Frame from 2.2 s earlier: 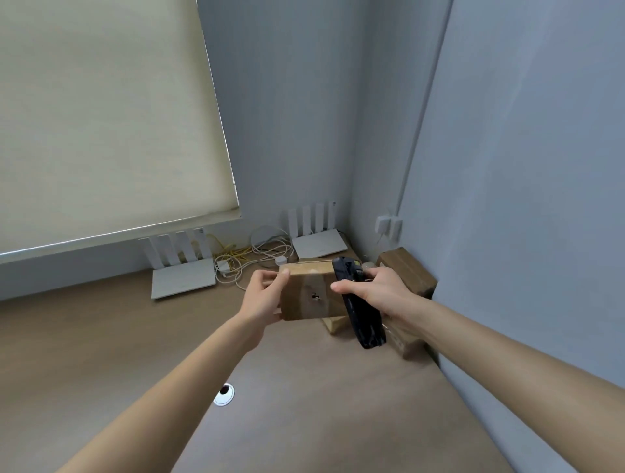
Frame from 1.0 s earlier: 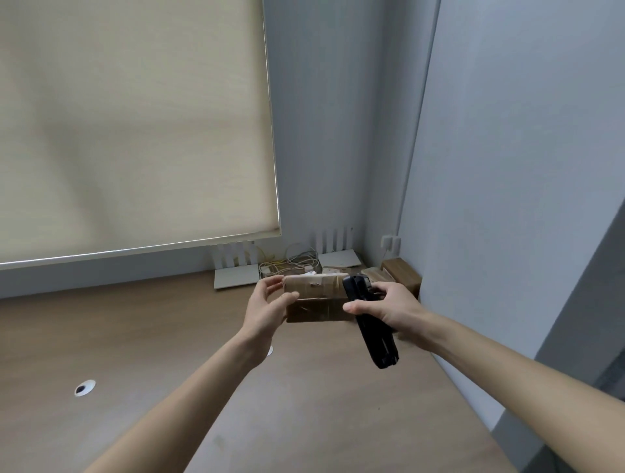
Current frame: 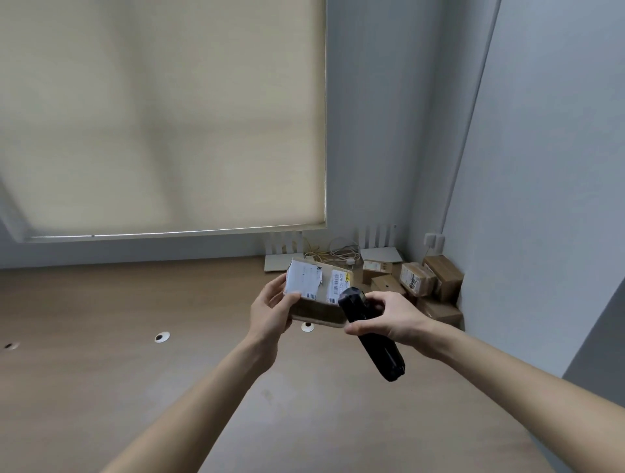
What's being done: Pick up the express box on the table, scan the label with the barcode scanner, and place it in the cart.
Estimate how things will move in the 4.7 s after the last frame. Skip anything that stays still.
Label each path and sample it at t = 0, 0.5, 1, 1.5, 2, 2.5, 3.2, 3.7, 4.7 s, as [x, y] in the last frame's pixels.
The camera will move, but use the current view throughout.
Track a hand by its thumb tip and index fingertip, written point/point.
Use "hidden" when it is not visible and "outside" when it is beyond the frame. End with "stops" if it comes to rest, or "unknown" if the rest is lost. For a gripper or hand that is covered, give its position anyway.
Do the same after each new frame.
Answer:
black handheld barcode scanner: [372, 334] [290, 345] [237, 354] [203, 354] [134, 364] outside outside outside outside
taped cardboard box with white and yellow labels: [318, 292] [217, 314] [139, 334] [94, 339] [26, 363] outside hidden hidden hidden
left hand: [298, 294]/[294, 275] [198, 307]/[192, 289] [115, 326]/[110, 308] [68, 333]/[60, 313] outside outside unknown
right hand: [346, 332]/[352, 309] [257, 358]/[267, 324] [212, 374]/[223, 341] [178, 376]/[189, 343] [86, 383]/[111, 349] outside unknown

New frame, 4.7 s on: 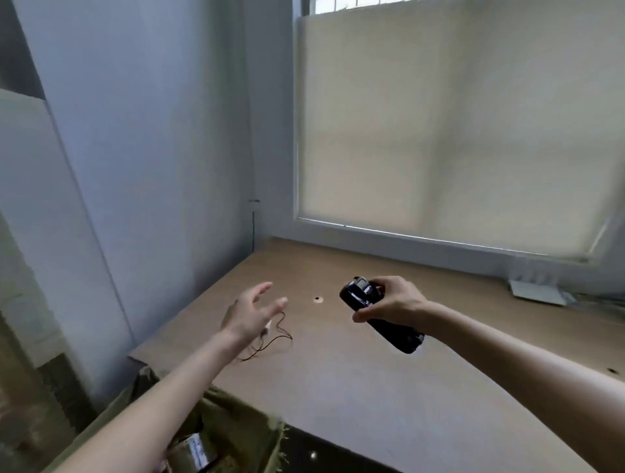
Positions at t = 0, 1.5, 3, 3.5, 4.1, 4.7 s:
black handheld barcode scanner: [382, 314] outside outside outside outside outside
left hand: [287, 299]/[273, 282] outside outside outside outside outside
right hand: [354, 319]/[364, 303] outside outside outside outside outside

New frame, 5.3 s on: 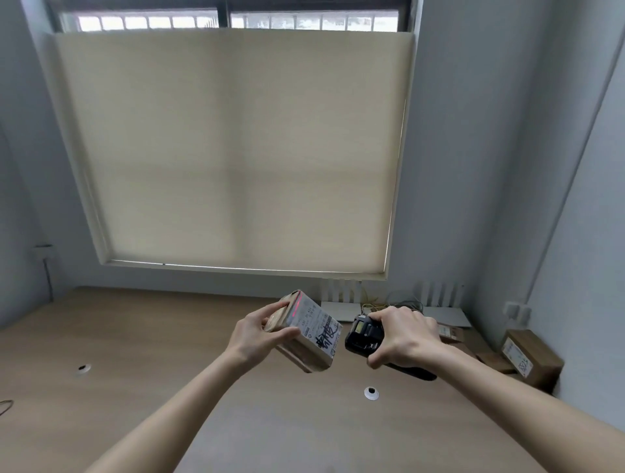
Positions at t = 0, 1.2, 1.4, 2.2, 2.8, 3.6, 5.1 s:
black handheld barcode scanner: [388, 348] [179, 374] [10, 420] outside outside outside [495, 376]
cardboard box with bold black writing on its label: [306, 331] [111, 358] outside outside outside hidden hidden
left hand: [299, 331]/[291, 301] [67, 368]/[59, 334] outside unknown
right hand: [371, 364]/[374, 336] [138, 388]/[156, 361] outside outside outside outside [472, 368]/[487, 366]

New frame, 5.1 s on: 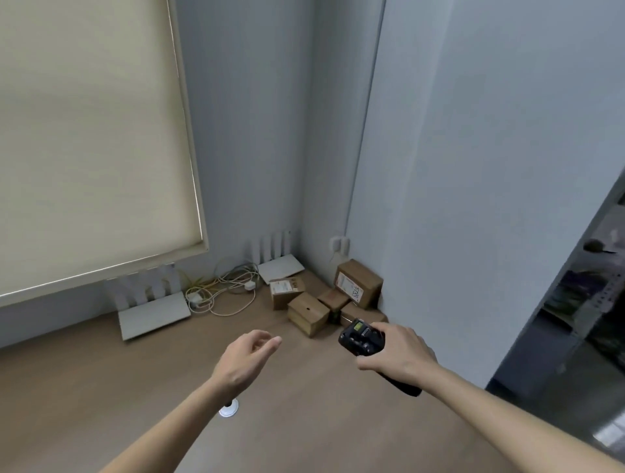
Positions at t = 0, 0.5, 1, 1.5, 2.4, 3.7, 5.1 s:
black handheld barcode scanner: [379, 357] [352, 336] [342, 317] [334, 319] [336, 321] [399, 346] [398, 405]
yellow-taped cardboard box with a small hole: [309, 313] [309, 313] [309, 313] [308, 312] [303, 319] [312, 318] [238, 445]
left hand: [278, 338]/[274, 340] [286, 319]/[277, 314] [307, 302]/[295, 295] [306, 306]/[293, 297] [291, 316]/[284, 313] [284, 315]/[282, 294] [200, 431]/[181, 398]
right hand: [356, 363]/[364, 343] [333, 333]/[344, 333] [329, 311]/[338, 313] [322, 311]/[330, 312] [320, 312]/[329, 307] [374, 360]/[361, 319] [381, 465]/[359, 380]

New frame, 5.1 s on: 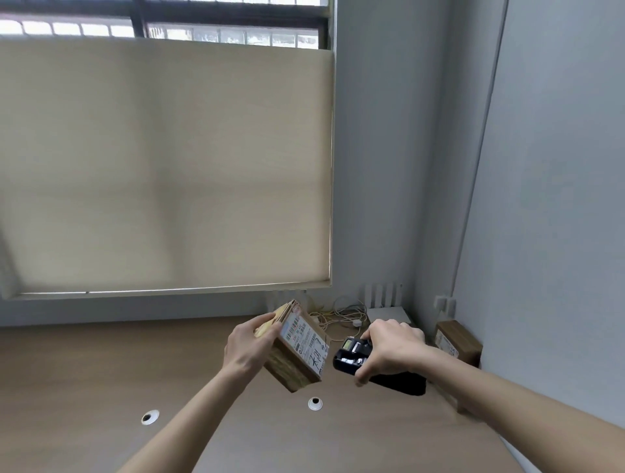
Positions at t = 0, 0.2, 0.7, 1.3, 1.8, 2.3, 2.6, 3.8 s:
black handheld barcode scanner: [379, 367] [351, 375] [4, 457] hidden hidden hidden hidden [148, 460]
yellow-taped cardboard box with a small hole: [293, 346] [262, 358] outside hidden hidden hidden hidden hidden
left hand: [278, 321]/[277, 313] [245, 331]/[242, 322] outside unknown
right hand: [352, 381]/[364, 350] [318, 387]/[337, 360] outside unknown

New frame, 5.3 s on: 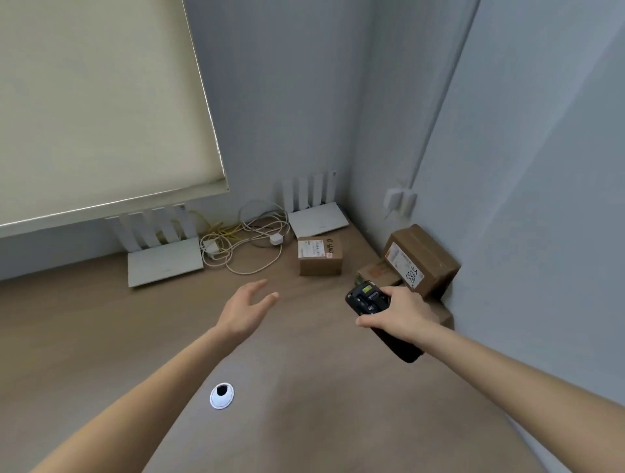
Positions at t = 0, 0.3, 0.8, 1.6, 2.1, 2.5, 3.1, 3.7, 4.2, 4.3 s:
black handheld barcode scanner: [384, 321] [360, 284] [338, 265] [337, 277] outside hidden hidden hidden hidden hidden
small cardboard box with handwriting beside its label: [319, 256] [319, 256] [315, 251] [291, 254] outside hidden hidden hidden hidden hidden
left hand: [276, 293]/[267, 281] [297, 267]/[285, 259] [300, 258]/[300, 257] [267, 251]/[265, 246] outside unknown
right hand: [351, 321]/[367, 304] [340, 281]/[351, 269] [322, 261]/[331, 255] [309, 272]/[322, 252] outside/[189, 418] unknown

